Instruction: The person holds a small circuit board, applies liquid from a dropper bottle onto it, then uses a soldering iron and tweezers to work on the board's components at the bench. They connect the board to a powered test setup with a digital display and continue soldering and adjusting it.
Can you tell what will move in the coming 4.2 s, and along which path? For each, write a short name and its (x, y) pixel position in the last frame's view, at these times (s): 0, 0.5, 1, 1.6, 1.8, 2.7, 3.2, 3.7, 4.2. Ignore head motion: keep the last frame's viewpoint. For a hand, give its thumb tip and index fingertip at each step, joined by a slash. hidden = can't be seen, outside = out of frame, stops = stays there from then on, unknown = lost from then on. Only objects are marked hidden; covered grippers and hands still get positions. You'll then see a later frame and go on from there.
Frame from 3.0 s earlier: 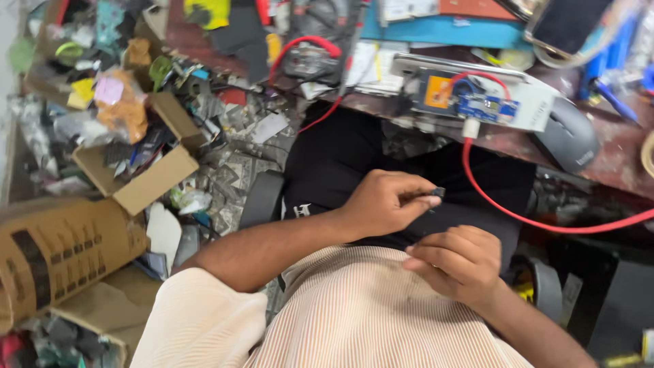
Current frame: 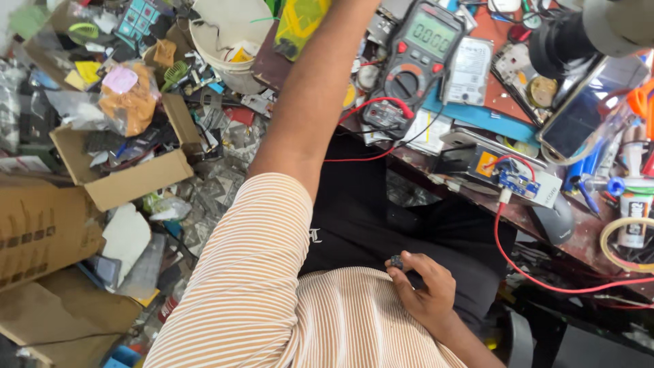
small blue-green circuit board: (396, 262) (392, 267) (415, 240) hidden hidden (456, 257) (465, 262) (468, 262) (471, 262)
white dropper bottle with dark label: hidden hidden hidden (435, 257) (457, 286) (531, 334) (482, 349) (477, 345) (474, 341)
right hand: (386, 266)/(399, 242) (385, 273)/(396, 254) (409, 260)/(424, 231) (462, 283)/(503, 249) (455, 302)/(480, 270) (519, 346)/outside (465, 320)/(478, 339) (458, 363)/outside (486, 350)/(482, 364)

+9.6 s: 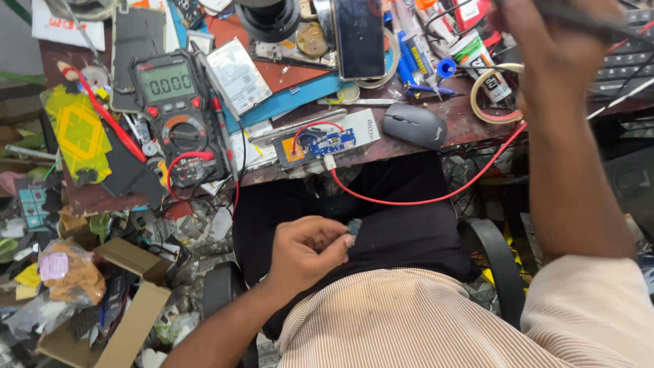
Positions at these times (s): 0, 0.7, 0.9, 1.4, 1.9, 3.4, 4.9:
small blue-green circuit board: hidden (403, 183) (403, 194) (413, 207) stops
black-handled soldering iron: hidden (554, 198) (548, 180) (535, 221) (530, 233) (497, 219) (507, 226)
left hand: (347, 239)/(346, 233) (390, 187)/(384, 189) (390, 201)/(382, 205) (403, 220)/(397, 224) (404, 222)/(398, 223) stops

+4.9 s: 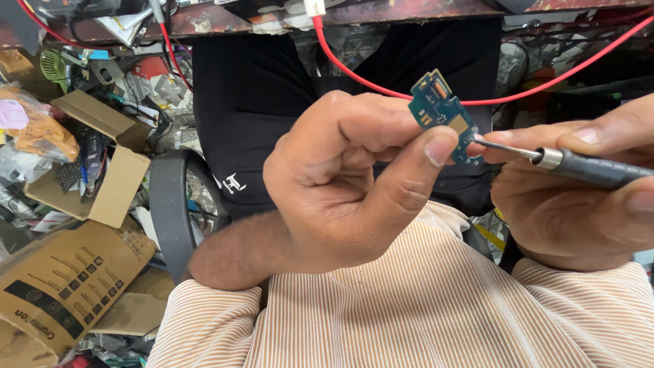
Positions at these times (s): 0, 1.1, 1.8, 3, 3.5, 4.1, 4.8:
small blue-green circuit board: (446, 117) (448, 124) (443, 124) (436, 109) (436, 108) (430, 108) (443, 129)
black-handled soldering iron: (595, 170) (601, 156) (592, 171) (591, 155) (589, 157) (600, 151) (617, 143)
left hand: (432, 148)/(411, 141) (436, 150)/(415, 140) (431, 150)/(407, 137) (419, 137)/(403, 133) (421, 133)/(403, 133) (418, 133)/(402, 134) (425, 148)/(413, 145)
right hand: (636, 177)/(566, 124) outside/(571, 133) (554, 162)/(550, 129) (643, 158)/(556, 123) (642, 169)/(560, 125) (613, 178)/(598, 120) (467, 152)/(551, 122)

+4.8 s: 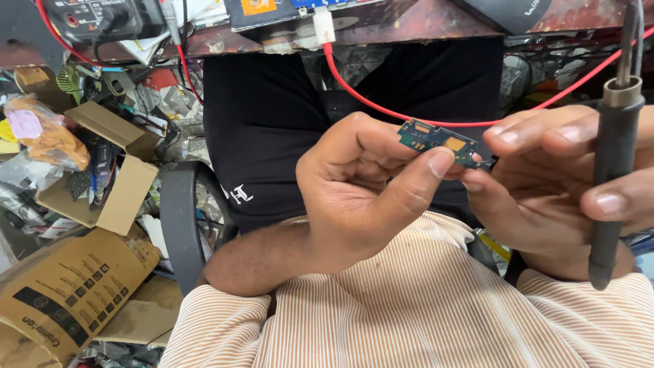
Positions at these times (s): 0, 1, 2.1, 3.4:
small blue-green circuit board: (446, 144) (457, 152) (489, 167) (461, 139)
black-handled soldering iron: (614, 158) (643, 129) (634, 171) (640, 163)
left hand: (429, 164)/(417, 161) (448, 172)/(437, 168) (469, 153)/(478, 152) (456, 161)/(451, 141)
right hand: (470, 165)/(550, 138) (522, 146)/(585, 124) (501, 162)/(546, 142) (509, 144)/(559, 118)

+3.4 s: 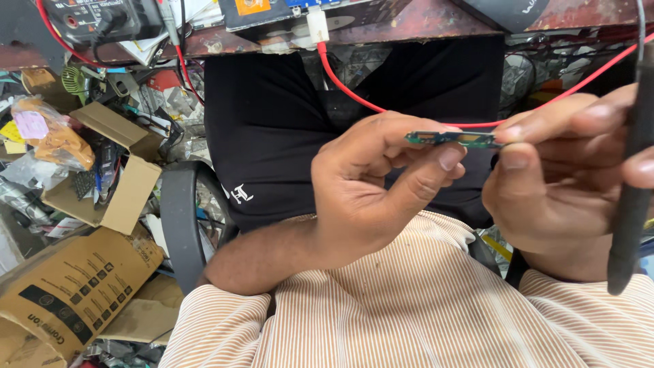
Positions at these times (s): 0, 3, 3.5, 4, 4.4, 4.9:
small blue-green circuit board: (456, 139) outside stops
black-handled soldering iron: (638, 164) outside outside (611, 101) (554, 92) (536, 107)
metal tweezers: hidden hidden (332, 249) (349, 245) (190, 15) outside
right hand: (506, 144)/(556, 118) outside (641, 120)/outside (572, 113)/(624, 74) (511, 73)/(541, 14) (478, 89)/(512, 41)

